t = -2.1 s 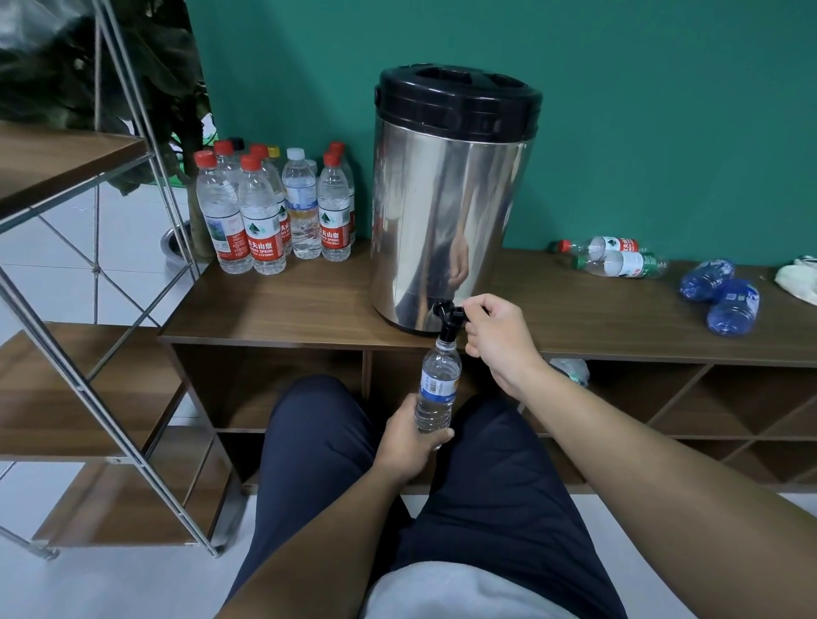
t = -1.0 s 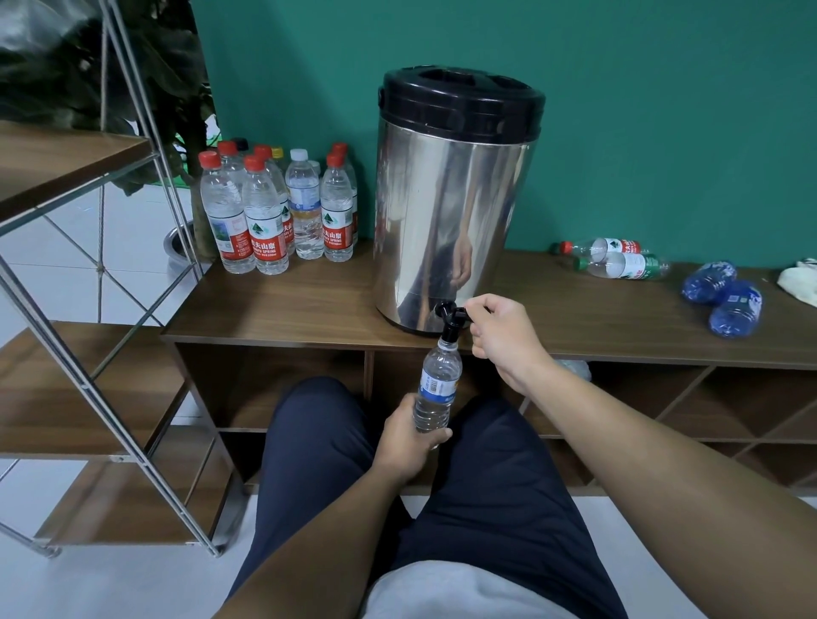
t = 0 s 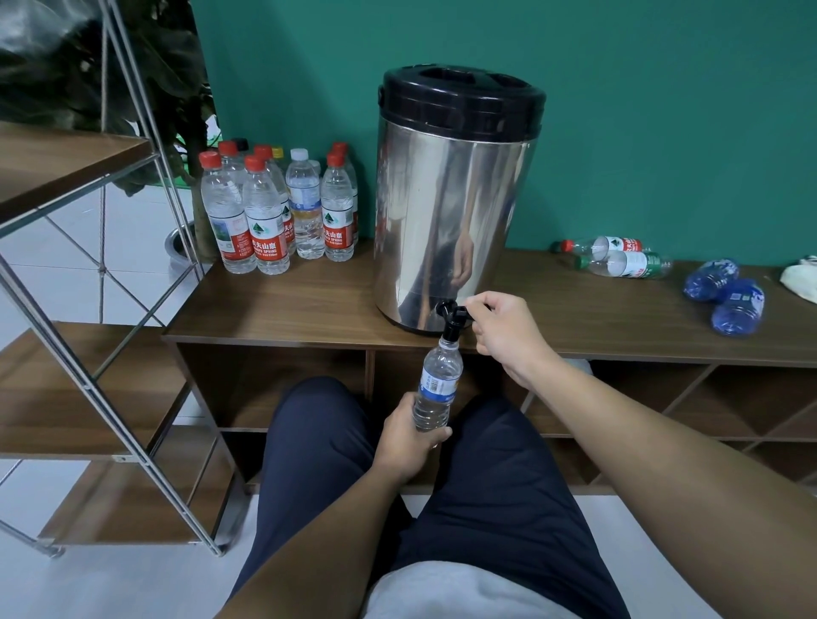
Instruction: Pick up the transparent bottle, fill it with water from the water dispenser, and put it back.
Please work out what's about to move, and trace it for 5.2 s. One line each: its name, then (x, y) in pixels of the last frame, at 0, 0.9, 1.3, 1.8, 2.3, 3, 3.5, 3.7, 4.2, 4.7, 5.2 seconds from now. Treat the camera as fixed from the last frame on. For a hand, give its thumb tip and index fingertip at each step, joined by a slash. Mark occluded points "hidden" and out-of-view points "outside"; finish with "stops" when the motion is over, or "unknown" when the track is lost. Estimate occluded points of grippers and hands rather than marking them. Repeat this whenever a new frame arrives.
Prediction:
clear bottle with blue label: (438, 385) (439, 385) (439, 386) (438, 387) (438, 389) (446, 394) (453, 391) (451, 383) (407, 332) (331, 272) (284, 250)
white bottle cap: hidden hidden hidden hidden (506, 329) (480, 337) (475, 344) (476, 334) (424, 277) (330, 200) (274, 192)
black dispenser tap lever: (467, 311) (467, 310) (468, 308) (464, 293) stops
left hand: (449, 432)/(435, 407) (449, 432)/(436, 407) (449, 432)/(437, 408) (449, 433)/(438, 401) (448, 438)/(437, 406) (453, 445)/(444, 412) (460, 441)/(450, 404) (455, 433)/(449, 392) (415, 387)/(407, 346) (351, 322)/(334, 288) (309, 292)/(292, 265)
right hand: (469, 300)/(457, 312) (469, 300)/(459, 310) (471, 298)/(460, 308) (449, 283)/(479, 318) (494, 339)/(502, 315) (475, 340)/(474, 341) (477, 352)/(464, 345) (467, 341)/(478, 342) (426, 282)/(404, 269) (310, 199)/(341, 214) (272, 194)/(272, 195)

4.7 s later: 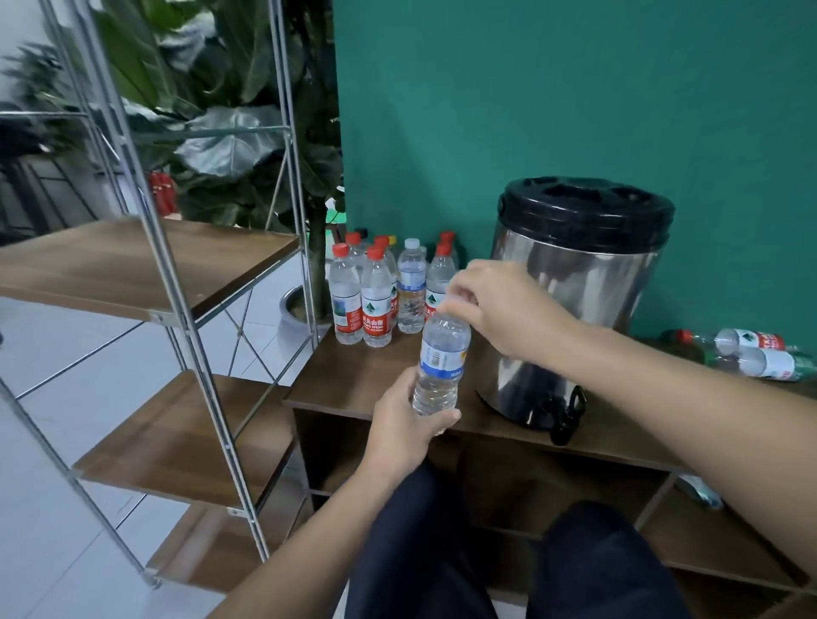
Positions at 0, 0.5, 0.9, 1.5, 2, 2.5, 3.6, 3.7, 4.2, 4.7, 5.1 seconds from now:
clear bottle with blue label: (442, 361) (395, 333) (395, 335) stops
white bottle cap: (453, 301) (396, 285) stops
clear bottle with green and white label: (768, 364) (768, 364) (768, 364) (768, 364) (768, 364) (747, 365) (704, 386) (688, 389) (639, 421) (617, 469) (592, 499)
green bottle cap: (709, 357) (709, 357) (709, 357) (709, 357) (709, 357) (705, 356) (745, 314) (755, 320) (704, 352) (675, 393) (658, 432)
left hand: (457, 413)/(443, 377) (413, 373)/(400, 346) (415, 377)/(396, 344) (536, 346)/(550, 354) (711, 351)/(710, 340) (723, 357)/(703, 337) (746, 413)/(708, 368) (738, 438)/(700, 381) (695, 460)/(660, 434) (673, 519)/(642, 486) (634, 550)/(619, 512)
right hand: (437, 302)/(461, 313) (395, 288)/(394, 287) (403, 297)/(401, 282) (576, 326)/(557, 321) (753, 374)/(753, 357) (759, 366)/(775, 330) (717, 378)/(728, 367) (709, 380)/(721, 369) (696, 342)/(698, 369) (659, 378)/(701, 425) (650, 430)/(681, 449)

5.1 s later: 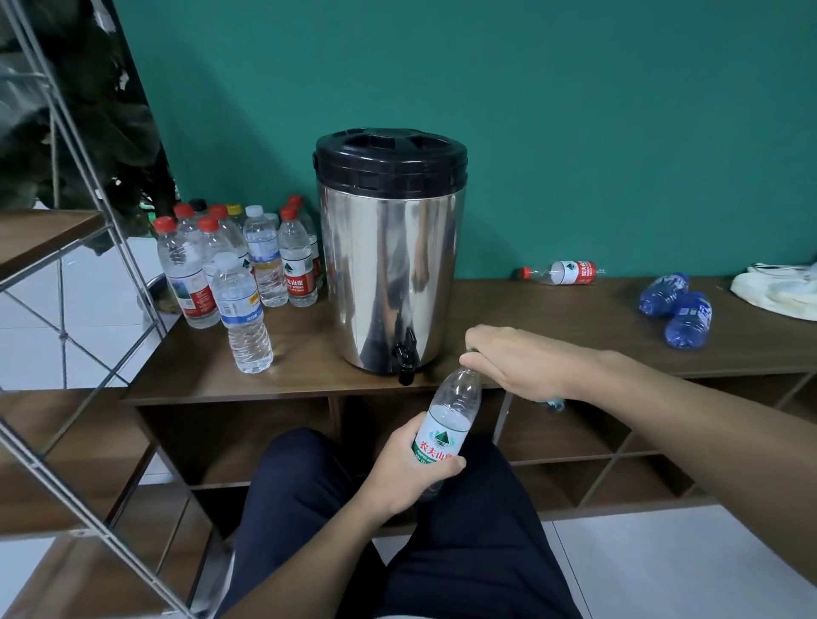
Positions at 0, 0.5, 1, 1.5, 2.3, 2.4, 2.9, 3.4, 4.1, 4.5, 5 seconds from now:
clear bottle with green and white label: (444, 426) (427, 430) (408, 441) (390, 443) (398, 442) (398, 440) (398, 442) (399, 438) stops
green bottle cap: (472, 356) (452, 359) (462, 363) hidden hidden hidden (461, 367) stops
black dispenser tap lever: (410, 342) (410, 342) (410, 342) (410, 342) (427, 352) stops
left hand: (464, 459)/(455, 431) (449, 464)/(430, 441) (422, 486)/(407, 452) (402, 492)/(388, 454) (407, 491)/(392, 452) (407, 492)/(392, 452) (404, 493)/(391, 452) (404, 495)/(393, 448) (408, 484)/(401, 459) stops
right hand: (464, 356)/(490, 367) (456, 364)/(444, 357) (458, 370)/(462, 362) (438, 343)/(437, 356) (438, 347)/(421, 357) (439, 343)/(425, 362) (438, 378)/(409, 402) (389, 477)/(395, 452) (394, 473)/(399, 450) stops

